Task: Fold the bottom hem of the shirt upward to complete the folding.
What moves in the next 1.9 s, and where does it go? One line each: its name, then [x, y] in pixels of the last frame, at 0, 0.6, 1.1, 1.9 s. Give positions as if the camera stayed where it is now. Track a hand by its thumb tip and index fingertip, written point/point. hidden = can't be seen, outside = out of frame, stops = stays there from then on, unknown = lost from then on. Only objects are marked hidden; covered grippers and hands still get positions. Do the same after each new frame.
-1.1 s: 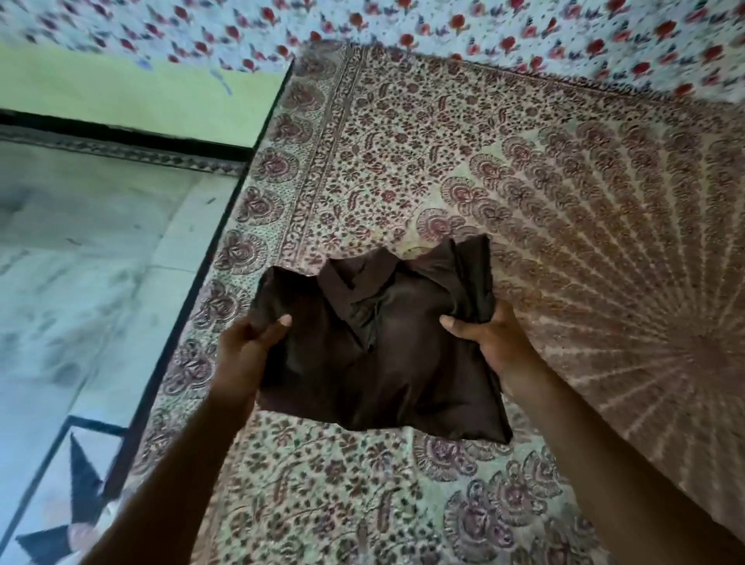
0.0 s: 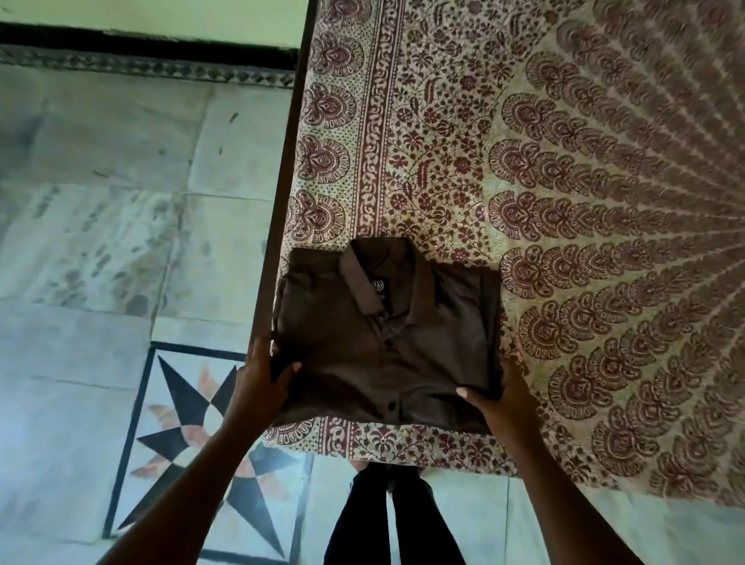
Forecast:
left hand: [300, 363]/[279, 333] [305, 285]/[294, 291] [316, 281]/[302, 271] [358, 368]/[344, 318]
right hand: [457, 389]/[482, 362] [464, 288]/[482, 280] [486, 292]/[505, 283] [390, 381]/[422, 334]

